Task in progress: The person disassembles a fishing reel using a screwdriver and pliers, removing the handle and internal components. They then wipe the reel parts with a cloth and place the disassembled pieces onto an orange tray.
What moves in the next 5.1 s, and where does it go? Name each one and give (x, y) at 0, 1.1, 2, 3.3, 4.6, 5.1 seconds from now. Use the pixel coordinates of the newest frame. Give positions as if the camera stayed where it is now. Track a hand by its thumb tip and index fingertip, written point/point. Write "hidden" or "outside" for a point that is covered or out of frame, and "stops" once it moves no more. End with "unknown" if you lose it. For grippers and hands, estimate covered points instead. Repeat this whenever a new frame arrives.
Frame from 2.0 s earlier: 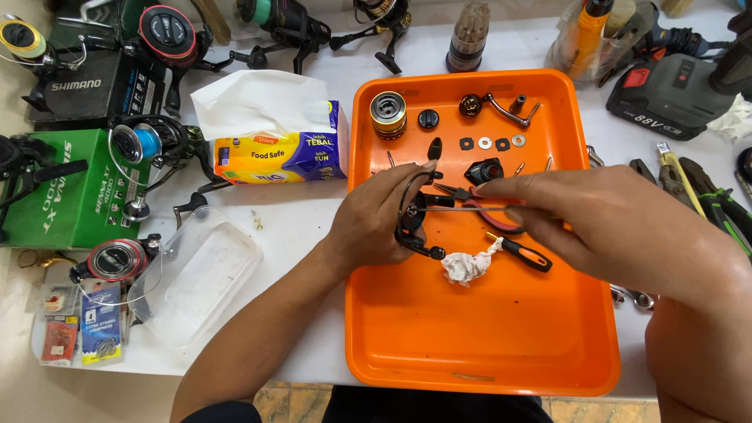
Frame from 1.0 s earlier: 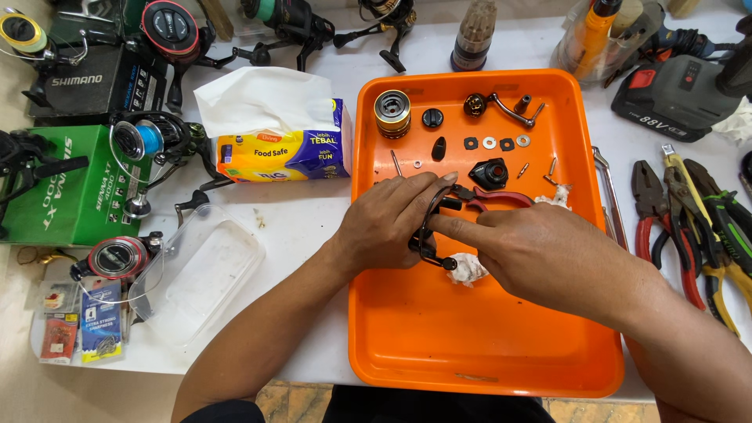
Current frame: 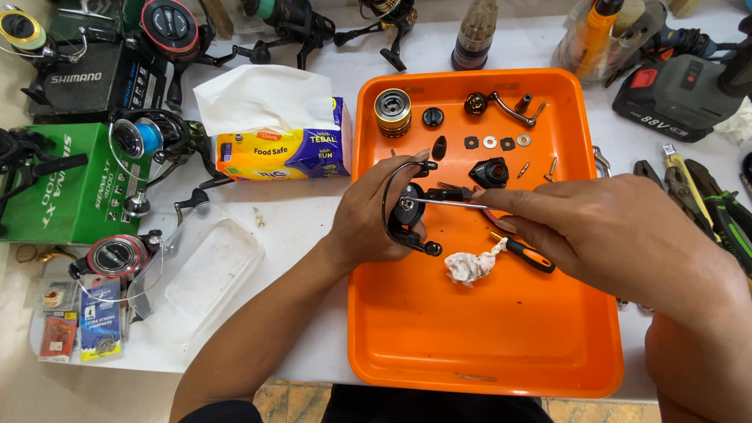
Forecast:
black spinning reel body: (408, 206) (412, 210) (414, 213) (416, 215) (423, 225) (424, 224)
clear-handled screwdriver with blue collar: (476, 206) (482, 212) (495, 220) (499, 228) (437, 220) (450, 201)
left hand: (412, 215)/(419, 169) (415, 219)/(428, 172) (414, 216)/(431, 174) (415, 219)/(433, 176) (420, 215)/(445, 174) (422, 217)/(447, 177)
right hand: (515, 225)/(477, 196) (510, 227)/(479, 205) (515, 233)/(489, 193) (509, 243)/(480, 208) (516, 240)/(438, 213) (488, 242)/(434, 214)

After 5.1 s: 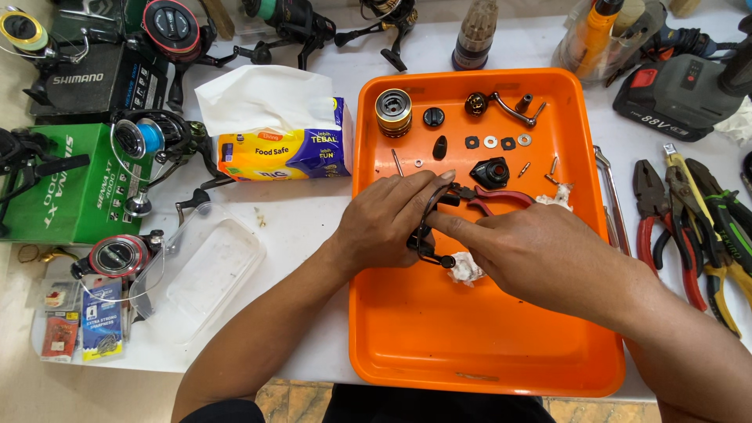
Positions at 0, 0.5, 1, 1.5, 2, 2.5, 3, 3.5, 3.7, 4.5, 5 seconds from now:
black spinning reel body: (424, 223) (423, 224) (373, 172) (345, 156) (343, 177) (332, 176) (314, 174) (308, 175) (305, 175) (313, 176) (311, 177)
clear-handled screwdriver with blue collar: (451, 200) (464, 182) (477, 163) (444, 174) (437, 179) (439, 160) (410, 160) (400, 187) (383, 197) (383, 202) (373, 200)
thin metal reel shaft: (397, 162) (397, 162) (397, 162) (397, 162) (397, 162) (397, 162) (397, 162) (397, 162) (397, 162) (376, 178) (380, 176)
left hand: (423, 216)/(447, 176) (422, 214)/(446, 175) (391, 182)/(377, 129) (326, 143)/(330, 103) (319, 162)/(337, 125) (306, 165)/(327, 124) (284, 166)/(304, 115) (274, 168)/(297, 113) (271, 169)/(294, 111) (283, 173)/(305, 115) (284, 173)/(304, 115)
right hand: (488, 241)/(435, 214) (494, 239)/(436, 217) (522, 183)/(475, 154) (457, 176)/(433, 169) (447, 184)/(428, 175) (447, 177)/(440, 162) (422, 174)/(424, 169) (397, 201)/(400, 202) (382, 217)/(384, 216) (389, 222)/(389, 216) (379, 219)/(382, 215)

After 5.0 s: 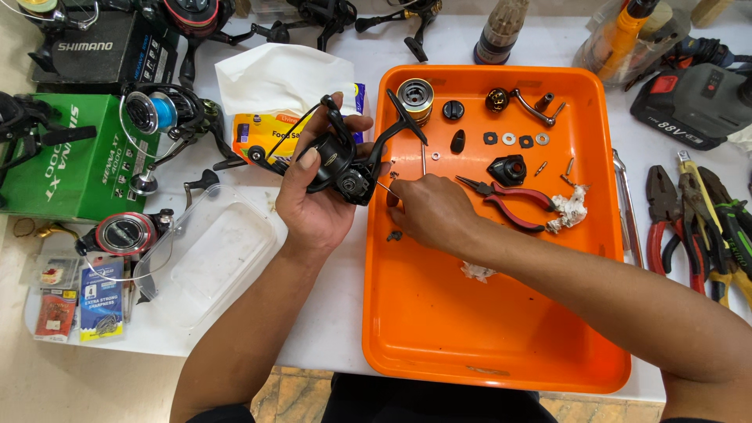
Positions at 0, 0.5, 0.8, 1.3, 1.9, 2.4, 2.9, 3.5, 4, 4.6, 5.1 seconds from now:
black spinning reel body: (340, 163) (342, 165) (347, 165) (350, 166) (354, 168) (351, 168) (355, 168) (405, 206) (421, 220) (421, 218) (432, 220)
clear-handled screwdriver with blue collar: (390, 192) (519, 100) (592, 74) (587, 81) (597, 95) (577, 101) (495, 197) (466, 229) (472, 228) (473, 243) (495, 268)
thin metal reel shaft: (423, 165) (446, 170) stops
crumpled white tissue: (477, 271) (477, 271) (477, 271) (477, 271) (477, 271) (477, 271) (477, 271) (477, 271) (479, 255) (477, 268) (476, 285)
small metal retainer ring: hidden hidden hidden hidden hidden hidden hidden (406, 206) (422, 220) (421, 217) (433, 218)
left hand: (315, 157)/(335, 99) (317, 156)/(339, 103) (323, 155)/(343, 109) (327, 156)/(348, 106) (331, 157)/(353, 108) (331, 158)/(351, 111) (333, 164)/(354, 111) (439, 235)/(417, 173) (440, 233)/(432, 188) (438, 229)/(435, 183) (443, 231)/(450, 185)
right hand: (396, 211)/(398, 208) (511, 119)/(508, 116) (577, 99)/(593, 101) (581, 103)/(591, 106) (583, 105)/(615, 143) (575, 117)/(587, 148) (505, 199)/(497, 183) (483, 238)/(474, 223) (485, 236)/(479, 225) (486, 250)/(478, 242) (502, 234)/(502, 220)

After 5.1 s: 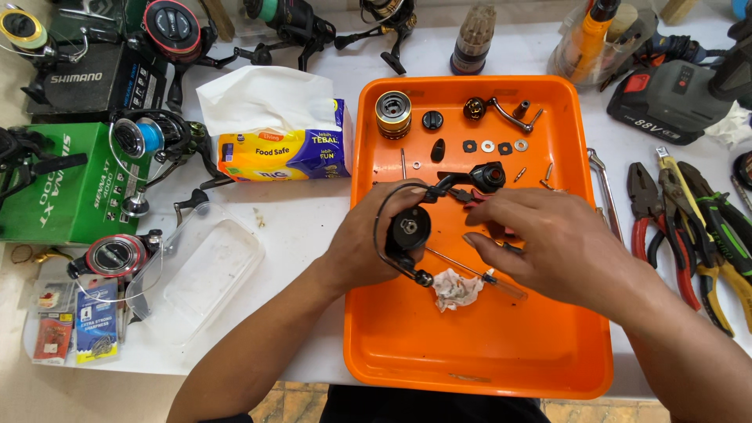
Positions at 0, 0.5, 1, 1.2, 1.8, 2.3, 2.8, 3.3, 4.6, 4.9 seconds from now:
black spinning reel body: (408, 228) (429, 232) (430, 233) (426, 232) (368, 181) (376, 192) (366, 188) (388, 204) (408, 233) (406, 235)
large silver ring wrench: (611, 211) (611, 211) (611, 211) (611, 211) (611, 211) (611, 211) (611, 211) (611, 211) (532, 275) (525, 275)
small metal retainer ring: (408, 226) hidden hidden hidden (466, 164) (451, 169) stops
left hand: (421, 238)/(422, 193) (436, 224)/(447, 190) (437, 226)/(447, 193) (439, 228)/(444, 192) (392, 190)/(363, 151) (402, 200)/(376, 158) (396, 196)/(366, 157) (415, 217)/(392, 170) (427, 242)/(414, 197) (428, 241)/(415, 201)
right hand: (475, 238)/(475, 224) (436, 224)/(450, 219) (441, 219)/(453, 222) (447, 220)/(453, 219) (475, 174)/(480, 161) (466, 175)/(461, 166) (471, 164)/(466, 149) (657, 153)/(660, 154) (489, 256)/(465, 232) (480, 250)/(452, 235)

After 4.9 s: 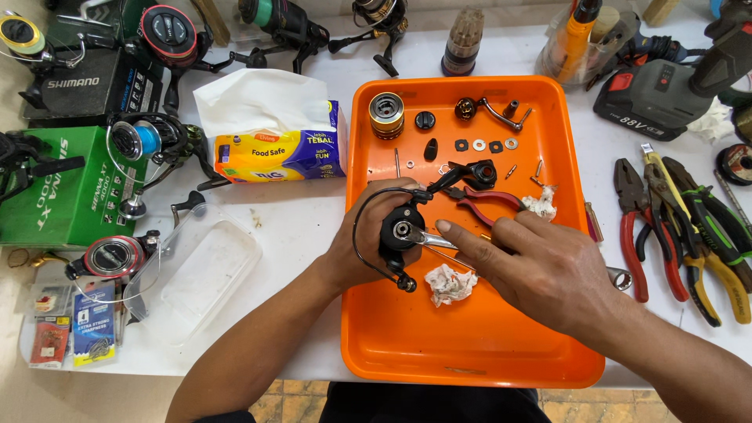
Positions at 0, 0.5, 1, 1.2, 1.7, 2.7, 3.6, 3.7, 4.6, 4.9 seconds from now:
black spinning reel body: (401, 229) (398, 219) (398, 216) (399, 222) (399, 224) (405, 238) (377, 187) (376, 184) (387, 202) (394, 215)
large silver ring wrench: (512, 256) (532, 224) (554, 136) (523, 150) (522, 156) (521, 157) (630, 190) (627, 192) (609, 196) (609, 196)
smaller silver ring wrench: (603, 281) (603, 281) (603, 281) (603, 281) (603, 281) (603, 281) (603, 281) (603, 281) (599, 217) (656, 188)
left hand: (422, 235)/(408, 195) (418, 228)/(401, 182) (418, 223)/(401, 180) (421, 229)/(405, 186) (420, 226)/(402, 186) (425, 243)/(415, 206) (405, 199)/(378, 150) (405, 194)/(378, 148) (409, 209)/(384, 163) (417, 220)/(395, 179)
right hand: (472, 242)/(444, 226) (506, 236)/(496, 220) (584, 102)/(569, 114) (554, 123)/(545, 135) (556, 137)/(538, 143) (549, 144)/(536, 146) (600, 146)/(613, 168) (590, 152)/(609, 167) (594, 175)/(603, 182) (642, 142)/(638, 155)

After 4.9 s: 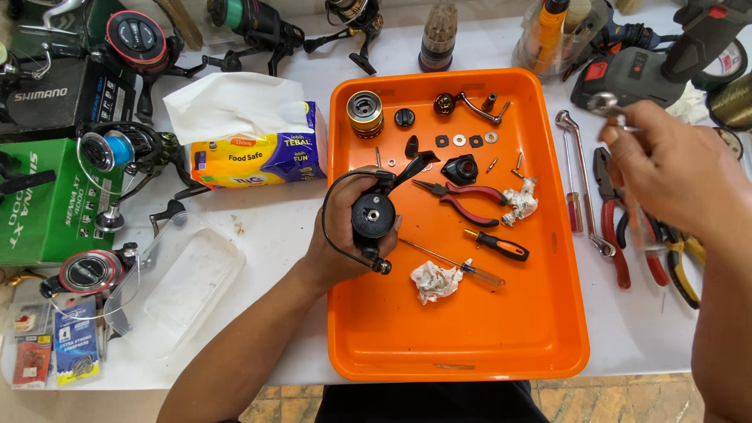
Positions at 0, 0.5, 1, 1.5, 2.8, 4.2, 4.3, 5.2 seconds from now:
black spinning reel body: (372, 216) (377, 225) (376, 232) (376, 221) (380, 227) (381, 233) (382, 232) (369, 213)
smaller silver ring wrench: (629, 176) (494, 242) (486, 239) (529, 148) (485, 217) (487, 240) (486, 238) (570, 182)
left hand: (397, 220)/(371, 179) (401, 230)/(379, 191) (394, 232)/(378, 198) (396, 226)/(378, 184) (398, 230)/(382, 191) (399, 235)/(383, 199) (400, 235)/(384, 199) (394, 217)/(366, 178)
right hand: (615, 131)/(613, 144) (435, 244)/(436, 236) (417, 240)/(436, 238) (518, 167)/(489, 183) (423, 234)/(437, 223) (426, 243)/(449, 247) (430, 240)/(447, 245) (565, 145)/(562, 159)

